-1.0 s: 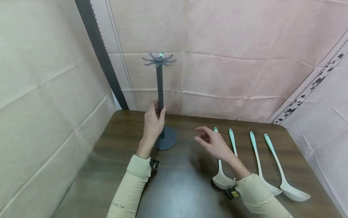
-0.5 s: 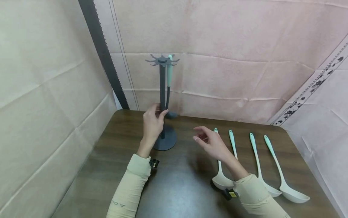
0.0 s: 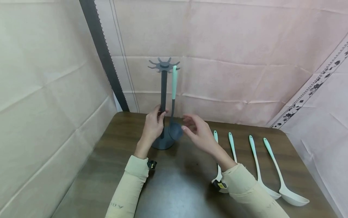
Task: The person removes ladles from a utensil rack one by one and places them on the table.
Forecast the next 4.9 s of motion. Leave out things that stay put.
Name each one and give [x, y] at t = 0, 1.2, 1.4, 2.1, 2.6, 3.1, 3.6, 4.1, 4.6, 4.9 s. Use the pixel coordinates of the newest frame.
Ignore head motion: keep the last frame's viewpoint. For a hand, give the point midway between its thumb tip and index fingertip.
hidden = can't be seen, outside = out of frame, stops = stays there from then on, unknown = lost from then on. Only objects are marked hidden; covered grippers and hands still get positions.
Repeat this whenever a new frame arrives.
dark ladle with mint handle: [173, 105] [178, 110] [182, 109] [193, 106] [198, 108] [200, 114] [197, 125] [198, 137] [196, 149] [195, 153]
right hand: [181, 121] [171, 118] [176, 117] [187, 114] [192, 111] [195, 117] [194, 124] [195, 136] [194, 148] [193, 151]

